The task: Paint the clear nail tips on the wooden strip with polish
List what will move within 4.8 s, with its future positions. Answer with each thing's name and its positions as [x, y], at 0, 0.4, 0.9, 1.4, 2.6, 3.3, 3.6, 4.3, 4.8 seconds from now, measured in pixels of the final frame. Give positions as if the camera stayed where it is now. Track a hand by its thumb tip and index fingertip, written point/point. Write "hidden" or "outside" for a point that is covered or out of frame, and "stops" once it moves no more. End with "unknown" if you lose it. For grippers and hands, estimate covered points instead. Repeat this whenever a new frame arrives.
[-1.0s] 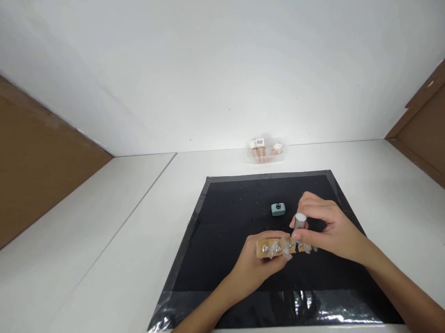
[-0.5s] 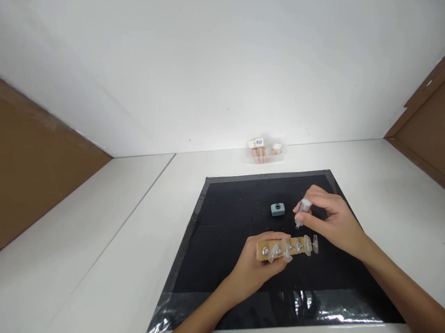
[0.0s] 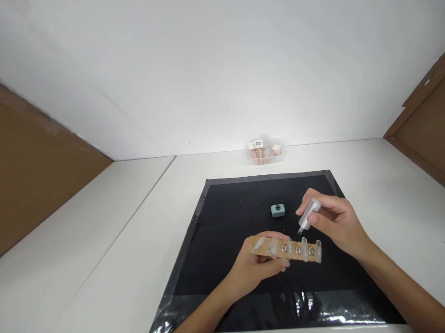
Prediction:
wooden strip with clear nail tips: [286, 250] [289, 257] [289, 258] [289, 258] [290, 259] [293, 258] [292, 258] [290, 251] [288, 248]
silver nail polish brush cap: [309, 215] [306, 216] [316, 219] [307, 229] [303, 221] [299, 229] [301, 215] [301, 198] [288, 202]
left hand: [292, 265]/[290, 245] [290, 276]/[290, 249] [290, 275]/[290, 250] [292, 274]/[291, 250] [293, 275]/[290, 251] [297, 278]/[295, 261] [295, 275]/[295, 254] [294, 261]/[290, 244] [291, 255]/[290, 241]
right hand: [304, 214]/[297, 220] [302, 219]/[296, 223] [313, 224]/[301, 226] [304, 236]/[299, 238] [299, 216]/[295, 226] [287, 227]/[302, 239] [290, 211]/[311, 223] [297, 195]/[296, 204] [283, 202]/[280, 204]

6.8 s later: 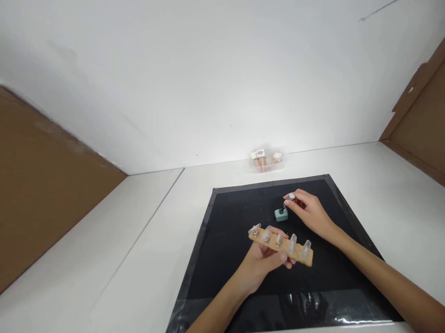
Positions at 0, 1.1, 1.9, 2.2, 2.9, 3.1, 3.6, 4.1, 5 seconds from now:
wooden strip with clear nail tips: [280, 246] [278, 242] [280, 243] [281, 244] [284, 247] [284, 247] [284, 248] [285, 249] [275, 235]
silver nail polish brush cap: [289, 200] [305, 220] [308, 219] [306, 214] [300, 202] [293, 204] [289, 203] [284, 206] [301, 213]
left hand: [290, 256]/[284, 240] [288, 249]/[281, 239] [291, 251]/[285, 240] [290, 251]/[287, 241] [293, 254]/[289, 245] [292, 256]/[289, 245] [292, 256]/[290, 245] [293, 257]/[290, 245] [290, 242]/[279, 233]
right hand: [285, 201]/[284, 204] [302, 219]/[297, 226] [301, 219]/[301, 228] [298, 214]/[305, 225] [298, 202]/[293, 201] [290, 205]/[286, 203] [287, 205]/[283, 203] [282, 208]/[276, 205] [297, 212]/[292, 218]

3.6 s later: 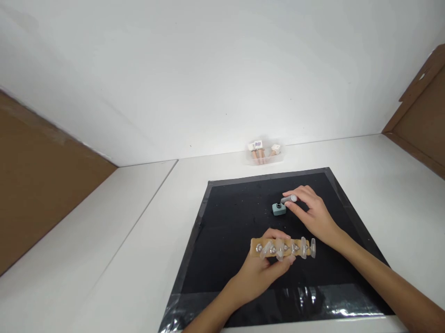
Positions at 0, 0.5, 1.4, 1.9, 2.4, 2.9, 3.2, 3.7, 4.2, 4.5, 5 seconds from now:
wooden strip with clear nail tips: [282, 248] [283, 248] [272, 235] [275, 236] stops
silver nail polish brush cap: [289, 200] [283, 203] [302, 213] [303, 210] [303, 211] [311, 211] [311, 210] [305, 218] [308, 220] [313, 220] [312, 221]
left hand: [291, 257]/[288, 244] [291, 258]/[288, 245] [289, 243]/[277, 232] [291, 243]/[279, 234] [292, 244]/[280, 233] [290, 242]/[279, 232] [290, 242]/[279, 232] [293, 243]/[282, 234] [291, 244]/[281, 234] [291, 245]/[281, 233] [289, 246]/[281, 234]
right hand: [286, 202]/[282, 199] [280, 205]/[275, 201] [299, 212]/[292, 217] [299, 211]/[295, 217] [297, 211]/[293, 217] [308, 206]/[308, 214] [313, 210]/[308, 210] [303, 216]/[300, 221] [306, 218]/[303, 225] [310, 218]/[306, 223] [313, 219]/[307, 226]

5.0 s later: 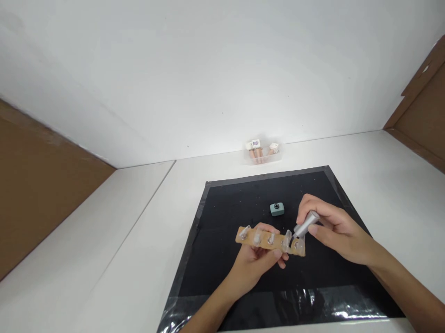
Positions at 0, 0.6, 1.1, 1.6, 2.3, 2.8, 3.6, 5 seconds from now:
wooden strip with clear nail tips: [270, 240] [271, 246] [273, 249] [273, 249] [278, 256] [278, 256] [279, 255] [274, 249]
silver nail polish brush cap: [306, 225] [311, 222] [310, 220] [313, 224] [311, 223] [307, 228] [303, 239] [310, 235]
left hand: [283, 251]/[276, 237] [281, 257]/[275, 242] [280, 260]/[277, 243] [282, 258]/[277, 244] [291, 265]/[282, 250] [291, 267]/[283, 251] [292, 266]/[283, 250] [287, 259]/[279, 246]
right hand: [307, 224]/[302, 230] [314, 218]/[304, 224] [314, 219]/[305, 225] [316, 222]/[305, 227] [310, 219]/[303, 225] [302, 226]/[301, 233] [297, 239]/[296, 242] [310, 236]/[301, 239]

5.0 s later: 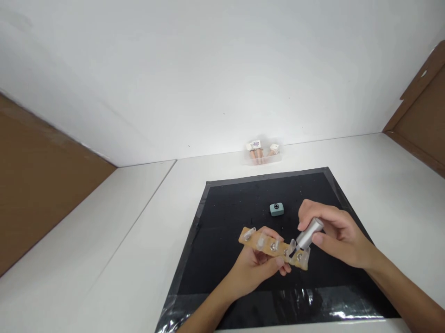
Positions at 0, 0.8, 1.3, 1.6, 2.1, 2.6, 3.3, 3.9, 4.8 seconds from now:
silver nail polish brush cap: [309, 234] [310, 229] [308, 234] [314, 221] [310, 222] [307, 237] [313, 220] [315, 237] [308, 243]
left hand: [286, 258]/[279, 245] [282, 259]/[276, 245] [280, 261]/[277, 246] [280, 261]/[277, 246] [284, 263]/[278, 248] [293, 266]/[284, 252] [292, 265]/[282, 250] stops
right hand: [309, 234]/[300, 237] [311, 229]/[301, 232] [312, 231]/[302, 234] [318, 219]/[307, 222] [311, 220]/[304, 223] [303, 238]/[301, 239] [308, 219]/[305, 222] [311, 234]/[308, 236] [306, 243]/[302, 248]

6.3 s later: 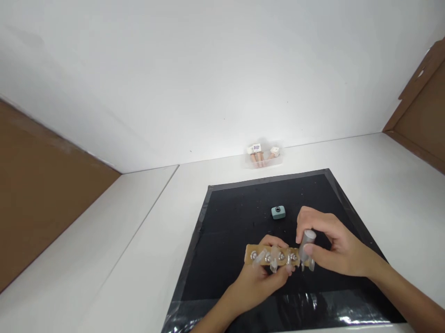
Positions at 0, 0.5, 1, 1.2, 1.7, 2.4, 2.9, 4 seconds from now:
silver nail polish brush cap: [307, 245] [309, 241] [308, 236] [303, 238] [303, 235] [303, 237] [306, 244] [308, 215]
left hand: [291, 267]/[286, 266] [287, 264]/[288, 261] [287, 266]/[287, 256] [287, 266]/[287, 258] [288, 266]/[289, 261] [288, 262]/[288, 264] stops
right hand: [300, 244]/[305, 251] [302, 241]/[306, 248] [300, 233]/[306, 240] [296, 238]/[304, 244] [295, 235]/[303, 241] [295, 238]/[302, 242] [297, 243]/[304, 247] [301, 210]/[308, 221]

